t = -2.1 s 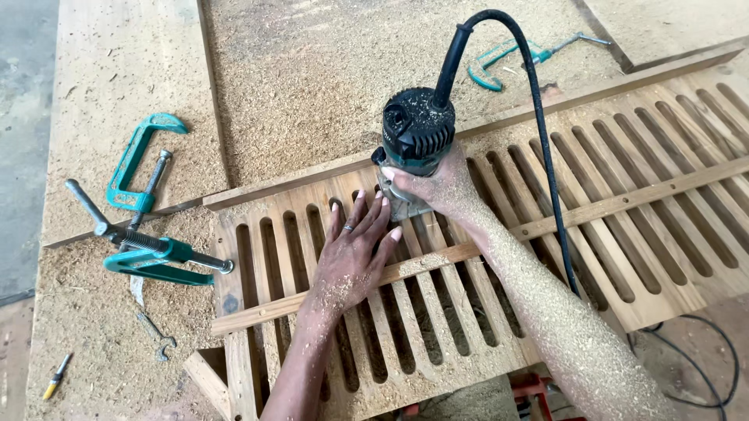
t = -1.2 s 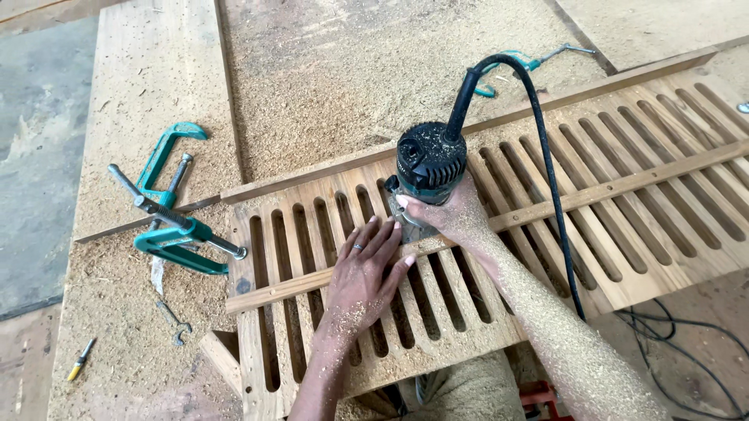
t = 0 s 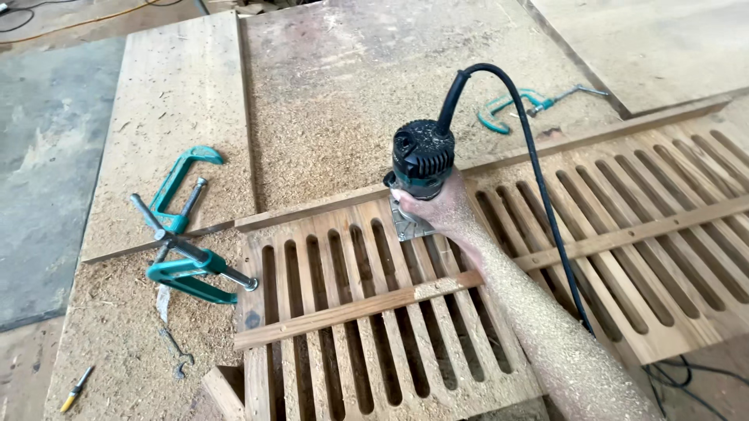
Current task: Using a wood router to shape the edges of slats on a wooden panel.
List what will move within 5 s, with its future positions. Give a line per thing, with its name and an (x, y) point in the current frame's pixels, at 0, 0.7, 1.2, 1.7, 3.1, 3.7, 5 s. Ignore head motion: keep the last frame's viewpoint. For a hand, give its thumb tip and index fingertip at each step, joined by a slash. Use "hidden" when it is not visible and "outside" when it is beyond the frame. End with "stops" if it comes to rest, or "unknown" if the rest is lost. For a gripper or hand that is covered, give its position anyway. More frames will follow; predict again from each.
black and teal corded wood router: (420, 175) (426, 175) (430, 169) (439, 203) (418, 169) (415, 161) (446, 166)
right hand: (392, 198)/(411, 168) (386, 203)/(416, 165) (393, 200)/(419, 160) (408, 233)/(420, 206) (391, 182)/(411, 155) (388, 168)/(404, 159) (416, 176)/(437, 155)

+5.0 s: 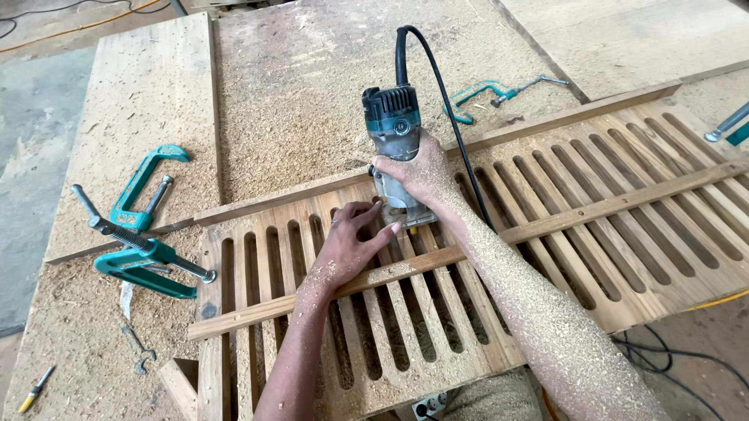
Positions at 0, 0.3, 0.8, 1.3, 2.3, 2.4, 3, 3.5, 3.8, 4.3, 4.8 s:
black and teal corded wood router: (397, 150) (398, 152) (403, 163) (407, 169) (412, 157) (412, 157) (413, 149) (409, 147) (408, 148) (413, 147) (414, 156)
left hand: (399, 228)/(380, 206) (398, 231)/(379, 205) (399, 243)/(379, 205) (397, 247)/(378, 203) (392, 234)/(376, 195) (391, 232)/(376, 195) (391, 222)/(377, 192) (386, 218)/(373, 189) (386, 220)/(376, 191) (394, 230)/(377, 189) (393, 228)/(374, 184)
right hand: (368, 161)/(391, 141) (370, 166)/(394, 141) (377, 182)/(400, 151) (383, 194)/(402, 163) (388, 182)/(406, 149) (389, 181)/(406, 148) (391, 170)/(410, 138) (380, 169)/(402, 133) (372, 185)/(396, 144) (387, 188)/(405, 143) (389, 193)/(404, 154)

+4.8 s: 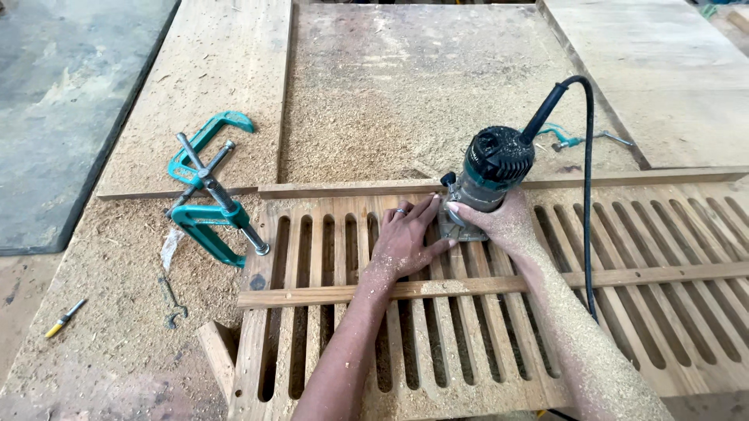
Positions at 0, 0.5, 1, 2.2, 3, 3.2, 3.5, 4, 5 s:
black and teal corded wood router: (487, 180) (482, 176) (487, 189) (482, 212) (484, 195) (484, 197) (484, 207) (488, 217) (491, 219)
left hand: (452, 244)/(439, 198) (453, 249)/(438, 198) (444, 237)/(441, 195) (445, 239)/(442, 221) (491, 310)/(502, 279) (462, 306)/(462, 282) (458, 312)/(426, 240) (469, 301)/(447, 228) (463, 299)/(442, 228)
right hand: (452, 209)/(472, 176) (447, 208)/(472, 174) (448, 220)/(474, 187) (448, 248)/(476, 208) (451, 231)/(476, 192) (451, 233)/(475, 194) (455, 244)/(481, 202) (456, 256)/(482, 213) (453, 247)/(466, 214)

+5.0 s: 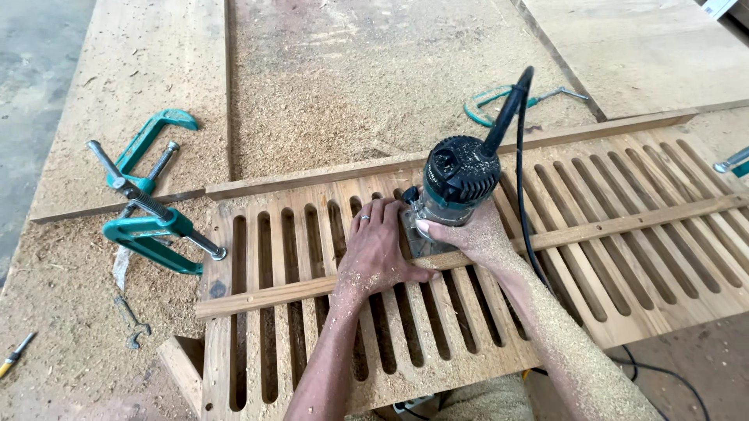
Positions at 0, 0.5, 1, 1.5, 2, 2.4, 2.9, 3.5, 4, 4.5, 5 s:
black and teal corded wood router: (452, 193) (446, 183) (439, 164) (447, 176) (444, 167) (443, 158) (446, 165) (437, 144) (441, 146) (440, 174) (428, 180)
left hand: (431, 278)/(405, 208) (432, 280)/(401, 205) (442, 270)/(396, 196) (378, 216)/(400, 187) (380, 211)/(371, 192) (383, 191)/(399, 179) (360, 205)/(362, 188) (406, 216)/(398, 185) (413, 217)/(404, 187) (450, 221)/(425, 164) (462, 218)/(427, 180)
right hand: (416, 227)/(427, 191) (412, 220)/(429, 181) (404, 200)/(424, 161) (412, 213)/(434, 173) (406, 203)/(432, 165) (408, 194)/(429, 157) (401, 200)/(430, 160) (402, 176)/(421, 141) (402, 165)/(428, 131) (418, 200)/(426, 162) (415, 166)/(402, 154)

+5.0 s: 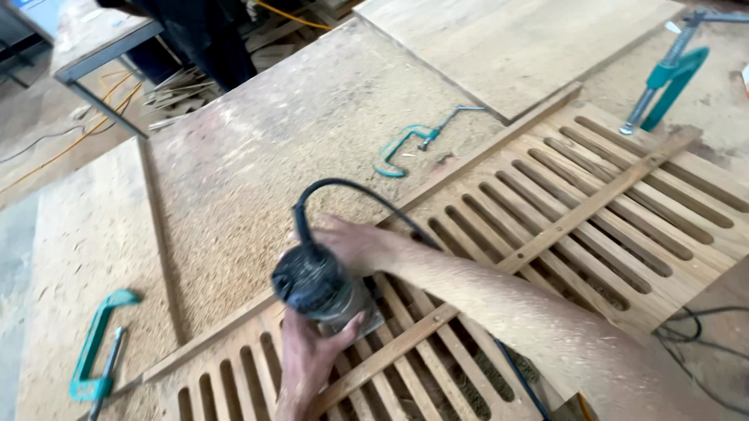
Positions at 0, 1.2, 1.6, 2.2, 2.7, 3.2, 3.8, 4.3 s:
black and teal corded wood router: (322, 292) (322, 290) (326, 272) (323, 249) (325, 244) (348, 272) (395, 275) (435, 266)
left hand: (366, 318)/(327, 288) (364, 323)/(317, 283) (335, 346)/(316, 307) (335, 317)/(316, 290) (338, 313)/(323, 289) (346, 352)/(336, 326) (289, 349)/(291, 316) (287, 336)/(286, 314)
right hand: (314, 275)/(298, 268) (346, 322)/(338, 262) (328, 320)/(332, 271) (325, 300)/(328, 252) (317, 289)/(328, 238) (345, 313)/(355, 262) (395, 326)/(399, 266) (459, 308)/(428, 276)

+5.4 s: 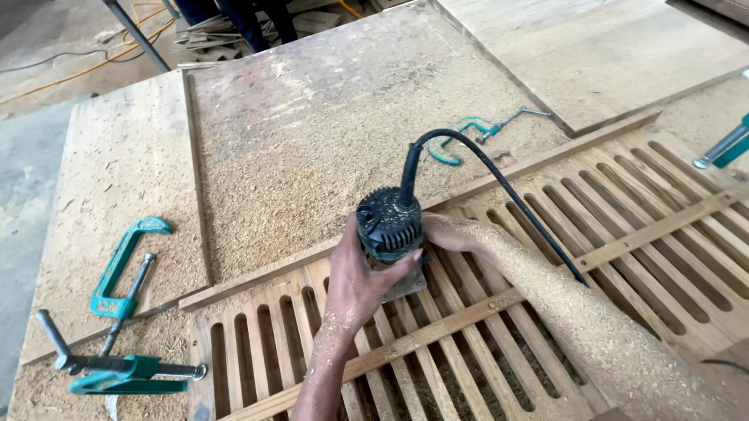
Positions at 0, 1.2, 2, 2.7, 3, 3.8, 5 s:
black and teal corded wood router: (390, 239) (387, 235) (388, 218) (405, 239) (413, 251) (419, 263) (393, 219)
left hand: (426, 252)/(382, 212) (364, 273)/(348, 243) (385, 286)/(372, 258) (396, 303)/(389, 281) (402, 318)/(394, 294) (398, 326)/(396, 307) (386, 292)/(372, 267)
right hand: (406, 220)/(407, 226) (385, 275)/(396, 235) (378, 256)/(391, 211) (387, 267)/(389, 224) (396, 282)/(396, 241) (406, 269)/(394, 249) (359, 238)/(374, 205)

